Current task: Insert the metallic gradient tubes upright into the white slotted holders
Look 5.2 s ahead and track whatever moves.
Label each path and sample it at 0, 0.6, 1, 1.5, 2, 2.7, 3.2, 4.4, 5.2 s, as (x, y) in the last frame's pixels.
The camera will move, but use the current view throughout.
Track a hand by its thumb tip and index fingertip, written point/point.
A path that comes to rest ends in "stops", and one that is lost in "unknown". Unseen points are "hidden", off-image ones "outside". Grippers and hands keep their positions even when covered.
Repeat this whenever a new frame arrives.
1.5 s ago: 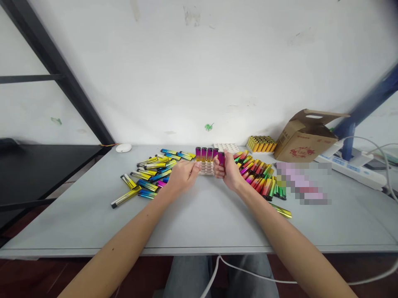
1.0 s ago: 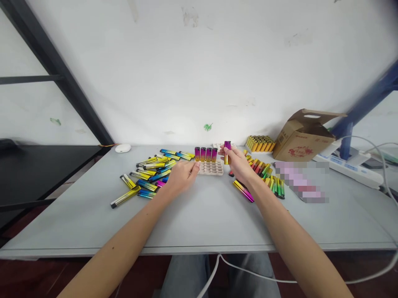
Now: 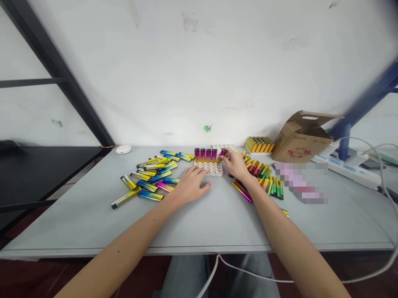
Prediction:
magenta-gold gradient tube: (165, 187) (171, 181) (175, 178) (179, 174) (191, 164) (203, 166) (195, 166) (194, 170) (196, 169)
left hand: (209, 183)/(209, 174) (187, 187)/(184, 182) (173, 194)/(177, 186) (180, 185)/(176, 180) (190, 161)/(186, 159) (202, 176)/(200, 175) (204, 166)/(202, 168) (195, 162)/(197, 168) (193, 160)/(201, 166)
right hand: (221, 156)/(220, 149) (222, 160)/(224, 150) (227, 155)/(225, 149) (226, 155)/(223, 152) (237, 146)/(232, 146) (206, 167)/(207, 165) (232, 143)/(208, 150) (240, 143)/(211, 151) (239, 141)/(214, 151)

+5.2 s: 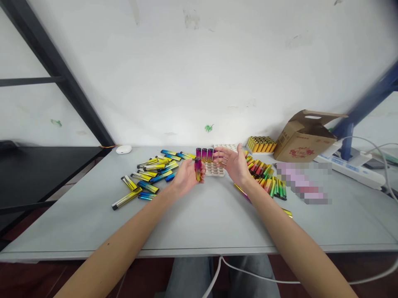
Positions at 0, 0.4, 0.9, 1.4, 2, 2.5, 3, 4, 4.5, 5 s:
magenta-gold gradient tube: (198, 170) (199, 165) (192, 156) (193, 160) (196, 159) stops
left hand: (194, 160)/(203, 166) (198, 156)/(203, 159) (198, 158)/(197, 156) (200, 162)/(201, 158) (199, 160)/(195, 156) (199, 160)/(197, 155) (197, 160)/(198, 159) (212, 184)/(212, 172) (212, 184)/(212, 172) (211, 179)/(210, 170)
right hand: (242, 140)/(216, 151) (221, 149)/(214, 153) (217, 153)/(214, 156) (229, 149)/(224, 151) (225, 152)/(222, 153) (224, 153)/(221, 155) (213, 169)/(221, 166) (245, 155)/(241, 155) (253, 175)/(238, 170) (235, 167)/(231, 163)

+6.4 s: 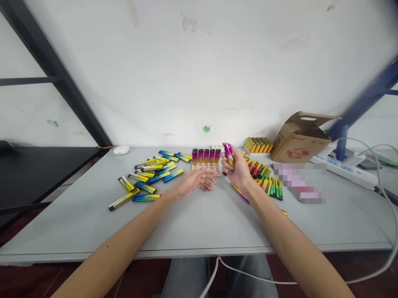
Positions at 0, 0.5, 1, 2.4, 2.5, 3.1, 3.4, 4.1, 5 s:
magenta-gold gradient tube: (229, 156) (219, 157) (220, 160) (202, 174) (199, 174) (188, 167) (191, 167) (197, 173) (199, 174)
left hand: (207, 166)/(219, 175) (211, 167)/(215, 178) (208, 165)/(213, 178) (207, 164)/(210, 180) (196, 156)/(205, 177) (189, 157)/(188, 172) (190, 152)/(193, 167) (199, 159)/(199, 171) (206, 169)/(202, 177)
right hand: (229, 145)/(224, 145) (214, 156)/(214, 156) (219, 152)/(217, 154) (204, 165)/(203, 169) (211, 158)/(202, 166) (222, 152)/(208, 163) (223, 151)/(208, 162) (227, 149)/(210, 160) (226, 149)/(212, 160)

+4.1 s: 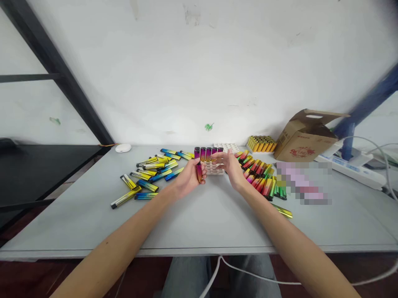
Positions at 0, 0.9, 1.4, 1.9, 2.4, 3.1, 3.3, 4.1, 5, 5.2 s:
magenta-gold gradient tube: (199, 171) (201, 172) (201, 172) (201, 171) (203, 169) (215, 154) (210, 158) (203, 157) stops
left hand: (202, 157)/(202, 169) (209, 167)/(204, 176) (207, 169)/(204, 173) (208, 165)/(205, 172) (215, 170)/(212, 172) (207, 171)/(206, 163) (202, 170)/(203, 169) (201, 178)/(204, 174) (194, 176)/(203, 173) (196, 177)/(203, 173)
right hand: (230, 148)/(213, 158) (229, 147)/(214, 158) (230, 147)/(213, 157) (228, 148)/(214, 158) (218, 155)/(211, 160) (219, 154)/(219, 158) (213, 158)/(213, 154) (204, 157)/(201, 155) (208, 158)/(209, 167) (208, 161)/(208, 168)

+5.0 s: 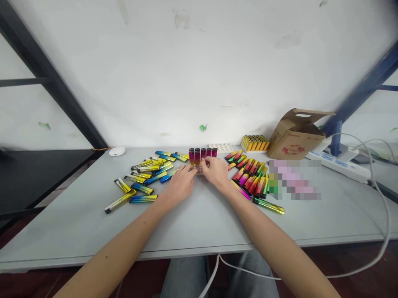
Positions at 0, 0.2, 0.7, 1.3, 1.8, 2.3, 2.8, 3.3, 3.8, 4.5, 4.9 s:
magenta-gold gradient tube: hidden hidden hidden hidden (214, 158) (199, 167) (192, 166) (193, 167) (194, 172) stops
left hand: (189, 177)/(198, 173) (191, 178)/(199, 174) (188, 178)/(199, 173) (191, 178)/(199, 173) (201, 173)/(202, 168) (201, 172)/(200, 176) (203, 166)/(201, 167) (203, 167)/(202, 166) (195, 161)/(199, 170) (194, 166)/(196, 171) (195, 168)/(198, 171)
right hand: (203, 159)/(204, 167) (202, 161)/(203, 169) (227, 155)/(222, 159) (241, 180)/(234, 183) (212, 157)/(214, 157) (198, 170)/(198, 169) (208, 162)/(208, 169) stops

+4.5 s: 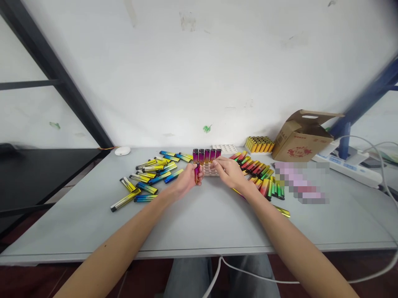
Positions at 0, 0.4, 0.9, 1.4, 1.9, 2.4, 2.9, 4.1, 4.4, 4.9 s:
magenta-gold gradient tube: (197, 174) (199, 175) (199, 173) (199, 174) (200, 170) (204, 167) (214, 155) (208, 157) stops
left hand: (198, 167)/(200, 172) (199, 169)/(202, 172) (198, 166)/(199, 171) (197, 162)/(201, 171) (201, 160)/(206, 164) (212, 173)/(210, 174) (206, 167)/(207, 169) (202, 177)/(205, 176) (196, 172)/(199, 173) (187, 171)/(179, 163)
right hand: (214, 162)/(212, 172) (214, 162)/(212, 172) (216, 161)/(215, 172) (216, 160)/(216, 170) (212, 162)/(208, 165) (206, 167)/(206, 164) (218, 152)/(220, 151) (211, 158)/(212, 151) (215, 159)/(211, 153) (214, 162)/(210, 153)

